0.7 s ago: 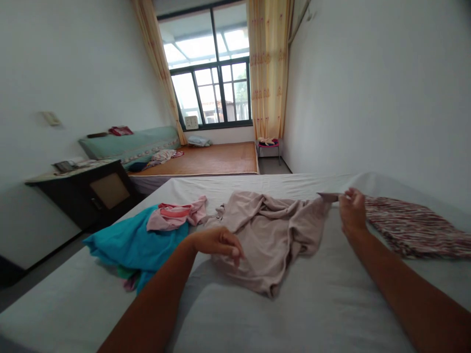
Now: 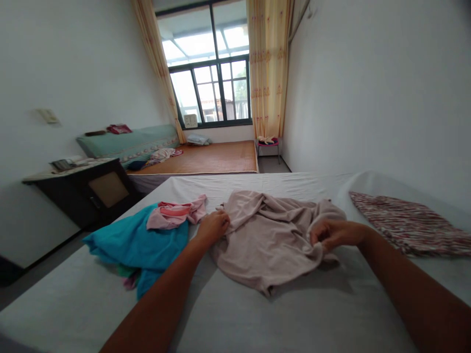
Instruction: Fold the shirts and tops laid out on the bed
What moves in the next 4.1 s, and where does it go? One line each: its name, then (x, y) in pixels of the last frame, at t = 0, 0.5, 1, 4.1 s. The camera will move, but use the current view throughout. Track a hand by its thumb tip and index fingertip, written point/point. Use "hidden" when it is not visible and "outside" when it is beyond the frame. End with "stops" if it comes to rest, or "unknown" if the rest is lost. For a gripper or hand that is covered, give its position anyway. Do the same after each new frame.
beige polo shirt: (271, 240) (274, 239) (277, 249) (279, 233)
left hand: (227, 223)/(228, 224) (267, 304)/(284, 282) (234, 288)/(243, 292) (211, 179)/(210, 176)
right hand: (320, 249)/(317, 252) (312, 210)/(311, 204) (333, 215)/(331, 217) (314, 170)/(314, 163)

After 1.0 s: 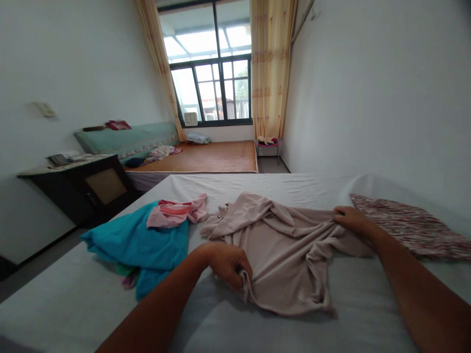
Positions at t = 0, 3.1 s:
beige polo shirt: (281, 250) (285, 234)
left hand: (235, 289)/(245, 293) (214, 178)/(213, 175)
right hand: (335, 217)/(332, 219) (317, 171)/(317, 164)

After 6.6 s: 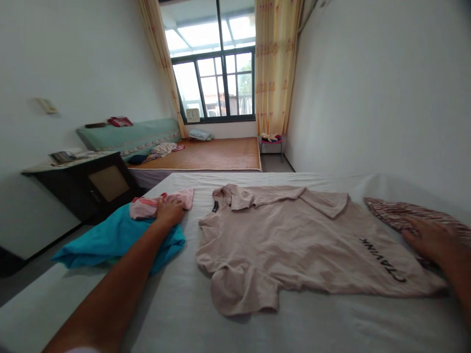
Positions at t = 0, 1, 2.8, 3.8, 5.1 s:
beige polo shirt: (298, 245) (292, 242) (286, 214) (284, 228) (284, 228)
left hand: (183, 209)/(187, 205) (229, 276)/(241, 268) (210, 222)/(210, 220) (209, 225)/(209, 226) (245, 245)/(251, 231)
right hand: (401, 229)/(398, 218) (350, 221)/(341, 209) (370, 217)/(374, 210) (379, 221)/(380, 222) (315, 243)/(302, 229)

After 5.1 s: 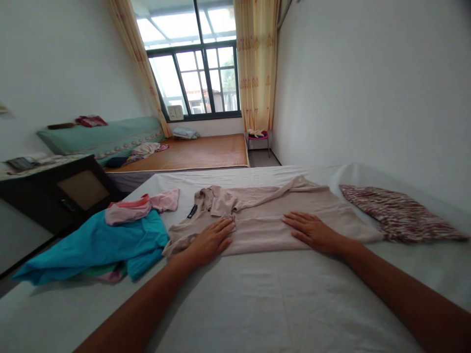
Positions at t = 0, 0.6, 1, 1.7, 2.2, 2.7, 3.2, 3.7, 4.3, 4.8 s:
left hand: (230, 240)/(236, 226) (229, 242)/(236, 227) (228, 242)/(236, 227) (213, 217)/(220, 215) (216, 194)/(219, 194) (213, 166)/(210, 166) (203, 224)/(206, 224) (204, 219)/(208, 222) (210, 187)/(209, 184) (205, 184)/(204, 180)
right hand: (295, 231)/(284, 219) (330, 211)/(327, 201) (297, 227)/(287, 216) (308, 186)/(303, 183) (300, 182)/(298, 179) (309, 170)/(312, 171) (342, 203)/(338, 203) unknown

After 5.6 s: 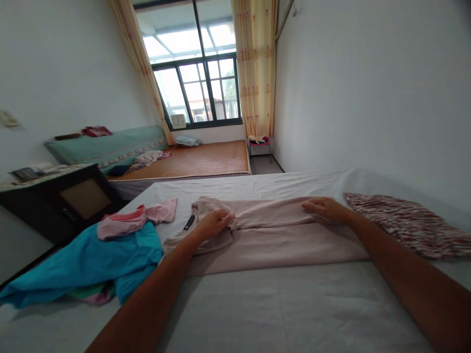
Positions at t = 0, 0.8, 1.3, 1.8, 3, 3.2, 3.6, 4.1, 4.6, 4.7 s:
beige polo shirt: (269, 233) (269, 233) (269, 233) (265, 237) (255, 239) (254, 240) (253, 241) (261, 240) stops
left hand: (232, 215)/(234, 220) (227, 216)/(231, 214) (210, 212)/(217, 209) (233, 225)/(239, 224) (208, 207)/(212, 206) (189, 203)/(194, 197) (194, 216)/(205, 210) (200, 208)/(204, 204) (187, 206)/(192, 200) (188, 208)/(194, 202)
right hand: (306, 207)/(300, 209) (305, 202)/(301, 202) (272, 210)/(273, 212) (246, 204)/(246, 203) (222, 205)/(223, 204) (222, 204)/(222, 204) (216, 223)/(214, 218) (234, 210)/(234, 216) (225, 229)/(222, 219) (225, 231)/(221, 222)

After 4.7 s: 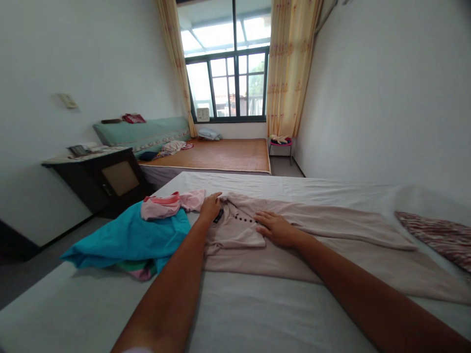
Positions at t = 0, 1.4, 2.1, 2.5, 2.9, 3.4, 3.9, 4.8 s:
left hand: (218, 200)/(224, 194) (242, 211)/(244, 203) (241, 210)/(243, 203) (271, 222)/(272, 214) (276, 227)/(276, 218) stops
right hand: (258, 230)/(252, 219) (264, 222)/(258, 215) (374, 218)/(369, 212) (383, 224)/(388, 222) (392, 233)/(384, 227) (413, 216)/(398, 199) (406, 218)/(398, 218) (387, 208)/(385, 208)

